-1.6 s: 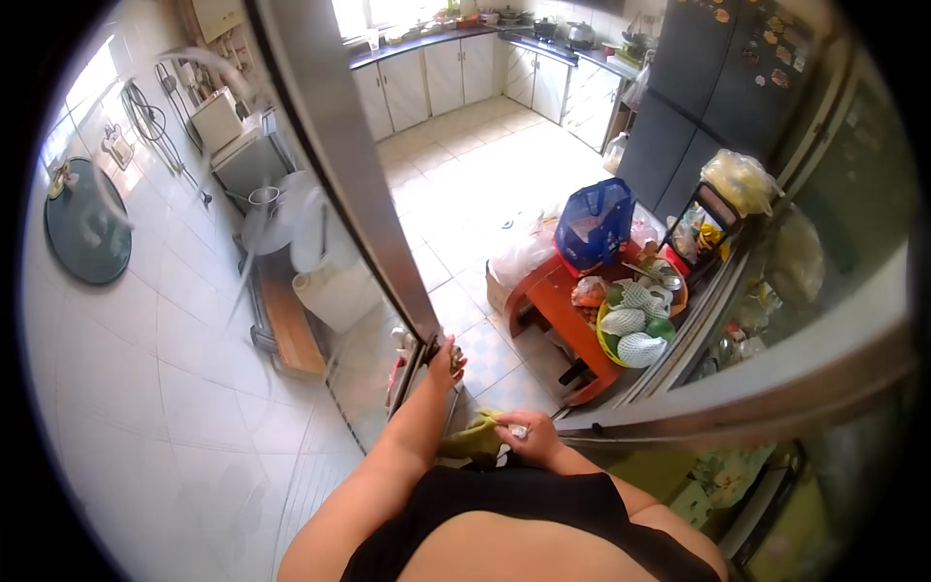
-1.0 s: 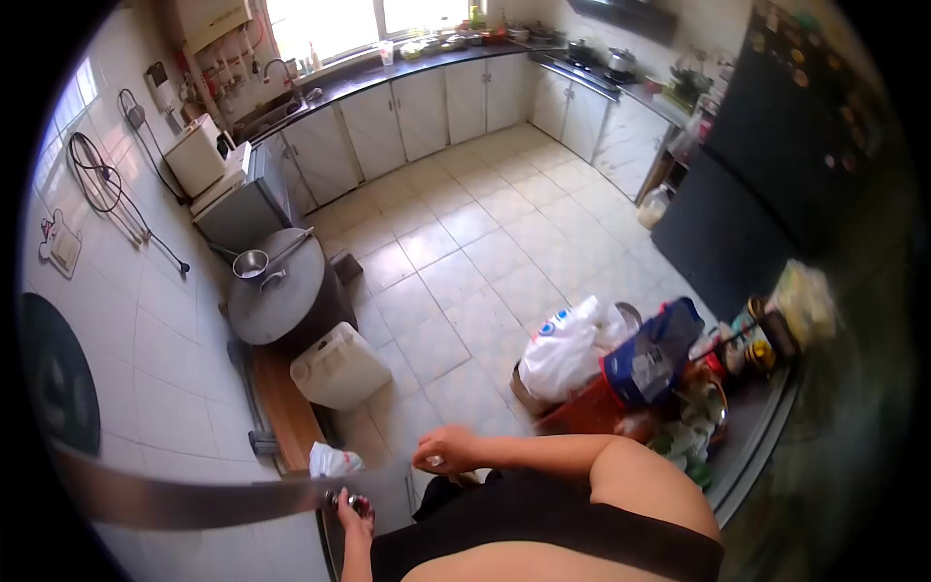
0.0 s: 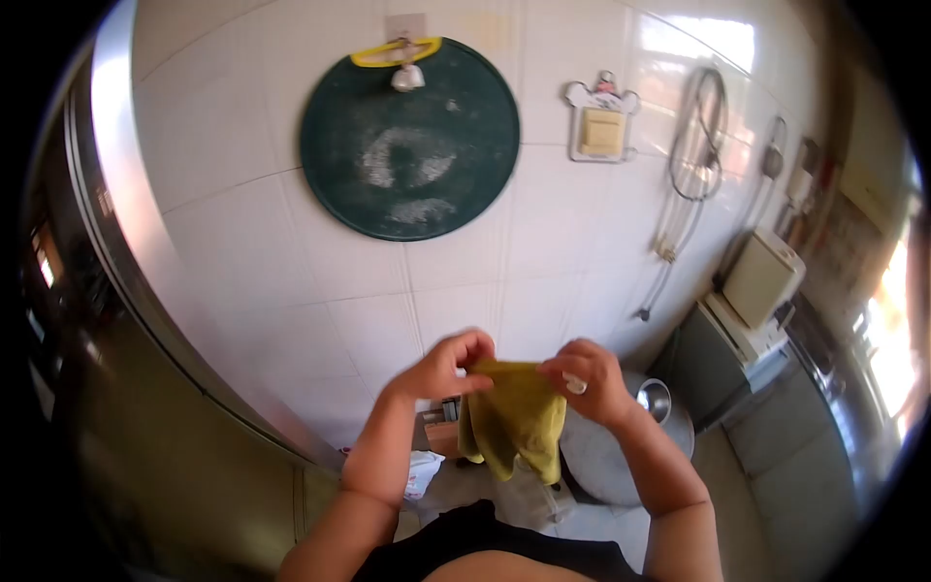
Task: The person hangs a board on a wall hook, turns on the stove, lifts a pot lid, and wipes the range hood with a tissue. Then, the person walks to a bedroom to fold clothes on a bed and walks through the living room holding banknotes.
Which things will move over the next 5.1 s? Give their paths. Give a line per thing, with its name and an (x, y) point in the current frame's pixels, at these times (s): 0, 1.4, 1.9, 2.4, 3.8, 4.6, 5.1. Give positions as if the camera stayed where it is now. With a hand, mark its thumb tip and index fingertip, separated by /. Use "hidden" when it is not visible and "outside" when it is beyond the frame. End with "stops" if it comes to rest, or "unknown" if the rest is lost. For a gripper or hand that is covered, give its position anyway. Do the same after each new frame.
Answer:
yellow towel: (514, 415) (276, 172) (210, 229) (210, 229) (210, 229) (210, 229) hidden
crumpled white tissue: (575, 384) (497, 282) (546, 311) (631, 329) (835, 489) (862, 458) (859, 410)
small white pouch: (407, 77) (407, 77) (380, 37) (588, 305) hidden (851, 456) (853, 405)
beige string: (406, 51) (406, 51) (389, 24) (619, 293) (829, 485) (858, 453) (856, 404)
left hand: (491, 386)/(491, 359) (279, 79)/(263, 63) (398, 33)/(386, 29) (604, 284)/(609, 287) (831, 476)/(835, 473) (860, 448)/(861, 445) (857, 401)/(858, 399)
right hand: (558, 378)/(547, 368) (481, 283)/(477, 267) (529, 309)/(527, 294) (622, 306)/(617, 302) (834, 480)/(834, 479) (860, 451)/(858, 450) (857, 406)/(858, 406)

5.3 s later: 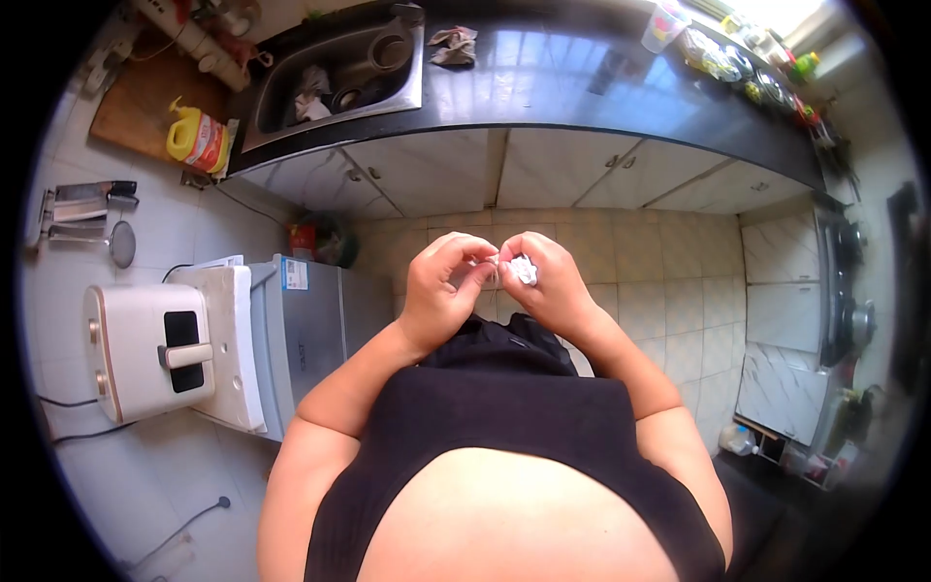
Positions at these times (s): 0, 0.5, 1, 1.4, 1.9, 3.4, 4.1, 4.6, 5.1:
crumpled white tissue: (522, 271) (605, 258) (620, 254) (629, 276) (629, 278) (632, 279) (634, 270) (664, 265) (632, 282)
small white pouch: hidden hidden hidden (593, 257) (584, 257) (593, 285) (581, 277) (578, 273) (597, 248)
beige string: (493, 262) (548, 249) (599, 237) (606, 242) (604, 244) (604, 251) (606, 249) (616, 230) (634, 253)
left hand: (487, 268)/(485, 258) (579, 252)/(589, 246) (591, 247)/(599, 241) (595, 255)/(598, 245) (586, 254)/(588, 243) (601, 269)/(603, 241) (582, 258)/(589, 242) (582, 254)/(577, 244) (585, 269)/(588, 263)
right hand: (501, 267)/(508, 258) (591, 253)/(597, 244) (606, 251)/(608, 241) (615, 250)/(609, 251) (624, 246)/(619, 248) (616, 265)/(615, 257) (605, 263)/(610, 257) (678, 222)/(671, 220) (617, 266)/(624, 256)

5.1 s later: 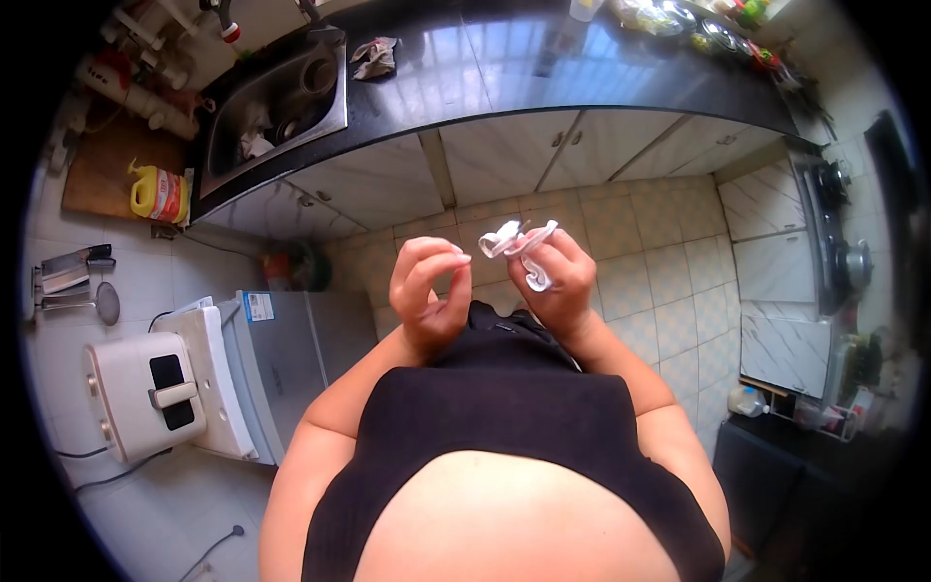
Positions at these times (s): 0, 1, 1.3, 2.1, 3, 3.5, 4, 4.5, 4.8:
crumpled white tissue: (535, 269) (527, 279) (514, 262) (522, 214) (519, 223) (517, 215) (524, 204) (413, 220) (371, 208)
small white pouch: (500, 239) (503, 233) (502, 217) (493, 216) (490, 242) (486, 235) (477, 210) (368, 230) (326, 199)
beige string: (532, 237) hidden hidden (474, 246) (464, 268) (466, 252) (469, 194) (376, 212) (337, 176)
left hand: (469, 266)/(464, 260) (490, 257)/(494, 248) (487, 244)/(490, 237) (471, 214)/(472, 208) (471, 231)/(473, 223) (463, 230)/(469, 222) (445, 215)/(448, 208) (357, 219)/(356, 218) (314, 196)/(316, 191)
right hand: (517, 255)/(519, 243) (520, 255)/(515, 244) (517, 238)/(509, 230) (507, 212)/(500, 205) (498, 230)/(498, 222) (499, 215)/(501, 205) (490, 198)/(493, 193) (392, 219)/(396, 213) (364, 163)/(355, 171)

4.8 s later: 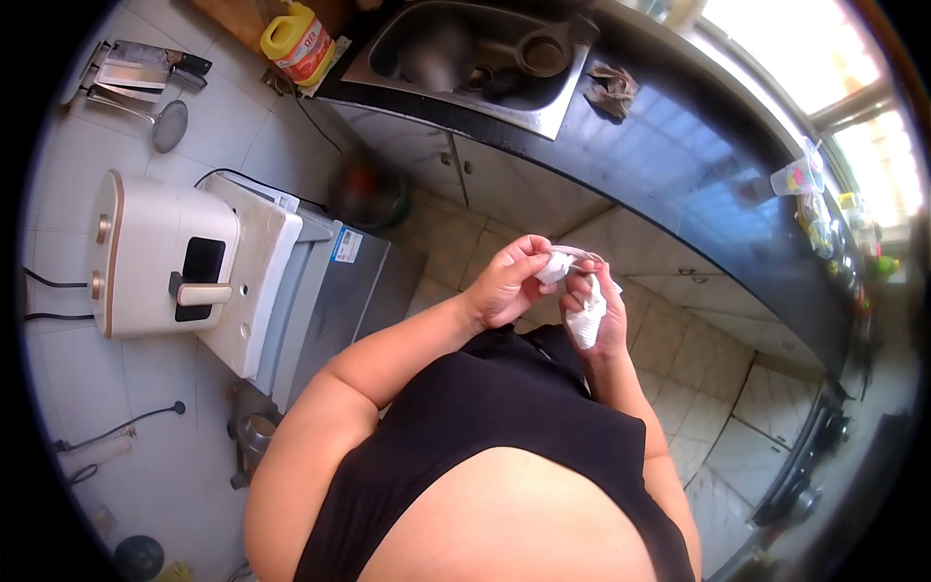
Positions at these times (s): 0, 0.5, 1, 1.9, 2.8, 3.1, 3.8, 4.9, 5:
crumpled white tissue: (588, 313) (638, 226) (578, 109) (594, 545) outside outside outside hidden hidden
small white pouch: (553, 268) (388, 189) hidden hidden hidden hidden hidden hidden hidden
beige string: (577, 253) (636, 171) (567, 84) (611, 535) outside outside outside (149, 568) (145, 566)
round green cutting board with yellow handle: (138, 557) (138, 557) (138, 557) (138, 557) (138, 557) (138, 557) (138, 557) (126, 541) (126, 542)
left hand: (542, 253)/(546, 248) (381, 190)/(382, 186) (391, 113)/(385, 116) (623, 541)/(621, 536) outside outside outside unknown
right hand: (609, 263)/(596, 262) (646, 185)/(641, 188) (578, 86)/(577, 91) (613, 545)/(614, 542) outside outside outside unknown

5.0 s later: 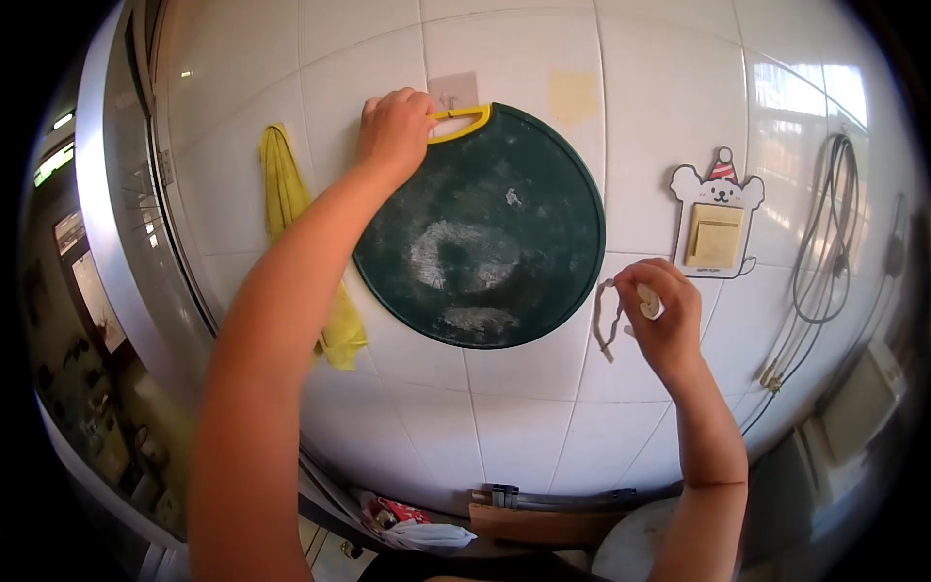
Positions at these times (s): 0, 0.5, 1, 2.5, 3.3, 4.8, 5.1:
crumpled white tissue: (647, 301) (657, 234) (676, 193) (537, 114) (515, 425) hidden hidden
beige string: (604, 313) (608, 251) (626, 214) (453, 127) hidden hidden hidden
round green cutting board with yellow handle: (480, 227) (475, 231) (486, 223) (473, 233) (510, 255) hidden hidden
left hand: (433, 121)/(429, 111) (450, 110)/(446, 102) (444, 108)/(440, 98) (441, 118)/(429, 113) (476, 269)/(474, 259) unknown
right hand: (625, 286)/(626, 279) (633, 219)/(636, 217) (652, 177)/(650, 171) (513, 116)/(523, 110) (497, 408)/(502, 410) unknown

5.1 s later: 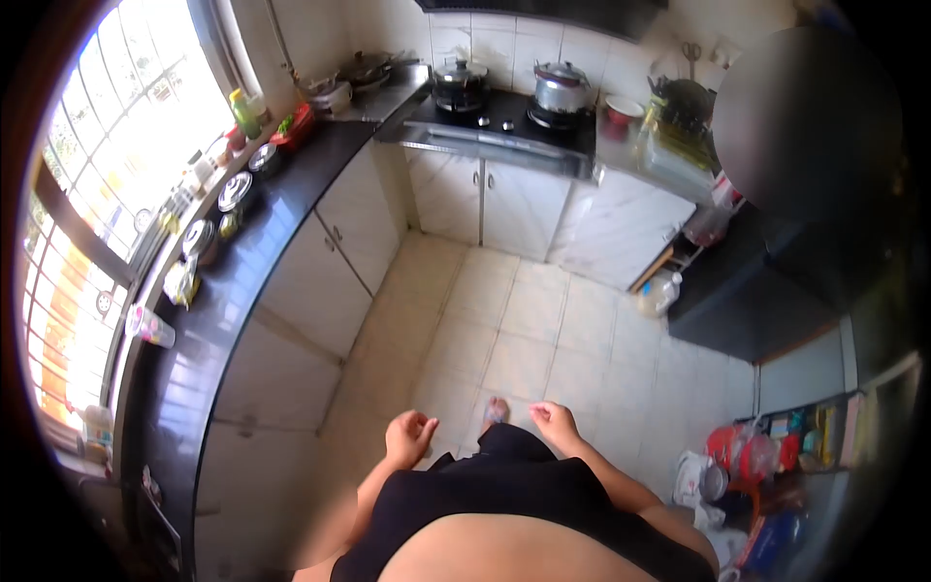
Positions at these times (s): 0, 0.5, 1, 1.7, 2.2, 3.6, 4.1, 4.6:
round stove knob: (508, 125) (508, 125) (508, 125) (508, 125) (506, 123) (502, 119) (494, 107) (494, 107)
left hand: (435, 425)/(424, 428) (373, 268)/(369, 267) (369, 139)/(367, 136) (376, 124)/(375, 122) (383, 130)/(382, 126) (385, 134)/(384, 130) (382, 133)/(379, 130) (372, 140)/(369, 137)
right hand: (532, 412)/(532, 408) (467, 181)/(471, 186) (477, 123)/(485, 118) (489, 84)/(492, 93) (501, 123)/(505, 120) (503, 123)/(507, 120) (455, 63)/(467, 60) (460, 45)/(470, 45)

